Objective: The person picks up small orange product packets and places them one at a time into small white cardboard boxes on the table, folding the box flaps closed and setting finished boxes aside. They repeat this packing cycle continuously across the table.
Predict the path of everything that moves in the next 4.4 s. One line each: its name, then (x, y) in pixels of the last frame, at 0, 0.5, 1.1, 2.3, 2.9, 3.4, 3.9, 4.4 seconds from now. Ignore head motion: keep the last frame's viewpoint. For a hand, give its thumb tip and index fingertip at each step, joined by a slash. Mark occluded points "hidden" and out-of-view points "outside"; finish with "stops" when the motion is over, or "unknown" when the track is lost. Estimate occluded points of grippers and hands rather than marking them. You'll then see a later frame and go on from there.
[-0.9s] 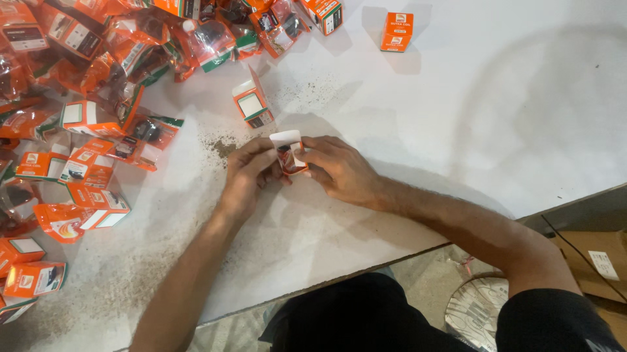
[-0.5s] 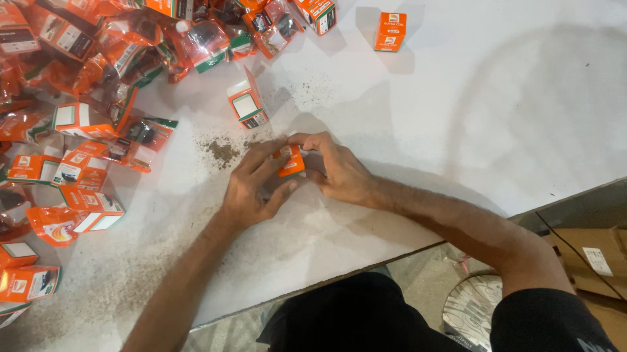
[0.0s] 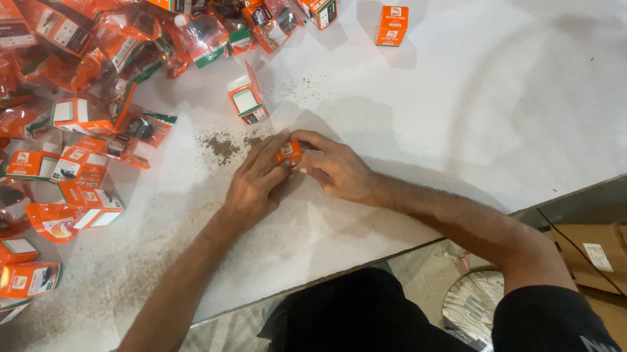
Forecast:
small orange and white box: (289, 154) (412, 37) stops
small orange and white box: (247, 100) (289, 107) (320, 127) (295, 143) (296, 145) (296, 147) (303, 130) (382, 19)
small orange and white box: (317, 10) (317, 10) (317, 10) (317, 10) (317, 10) (317, 10) (317, 10) (298, 54)
orange plastic product packet: (274, 23) (274, 23) (300, 73) (298, 147) hidden hidden hidden hidden
left hand: (293, 176)/(285, 168) (293, 122)/(284, 83) (303, 71)/(304, 61) (299, 135)/(299, 127) (293, 144)/(296, 124) (299, 161)/(292, 147) (287, 165)/(290, 146) (289, 80)/(302, 53)
right hand: (303, 171)/(290, 163) (308, 140)/(323, 87) (319, 147)/(319, 111) (305, 166)/(311, 121) (303, 166)/(301, 142) (303, 164)/(299, 141) (318, 145)/(304, 130) (317, 118)/(339, 74)

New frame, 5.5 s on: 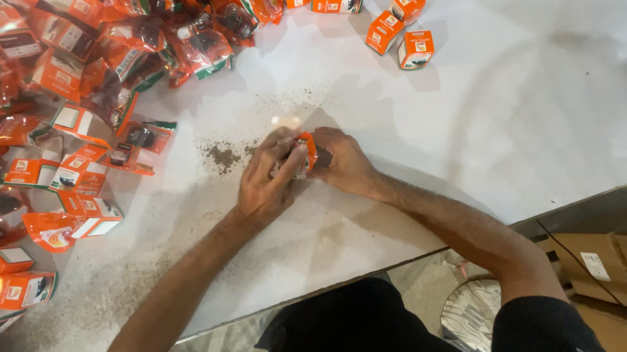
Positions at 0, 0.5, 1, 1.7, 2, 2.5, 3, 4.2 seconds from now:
small orange and white box: (299, 159) (293, 155) (289, 156) (296, 152) (296, 156) (365, 58) (372, 49) (372, 49)
orange plastic product packet: (305, 152) (291, 151) (283, 153) hidden hidden hidden hidden hidden
left hand: (310, 171)/(302, 146) (287, 149)/(280, 125) (272, 152)/(287, 150) (293, 170)/(293, 152) (294, 173)/(292, 161) (185, 65)/(159, 24) outside (300, 163)/(299, 141)
right hand: (301, 175)/(299, 143) (301, 177)/(297, 140) (305, 172)/(295, 145) (308, 167)/(305, 132) (305, 170)/(301, 142) (331, 129)/(341, 80) (312, 142)/(320, 102) (301, 174)/(300, 140)

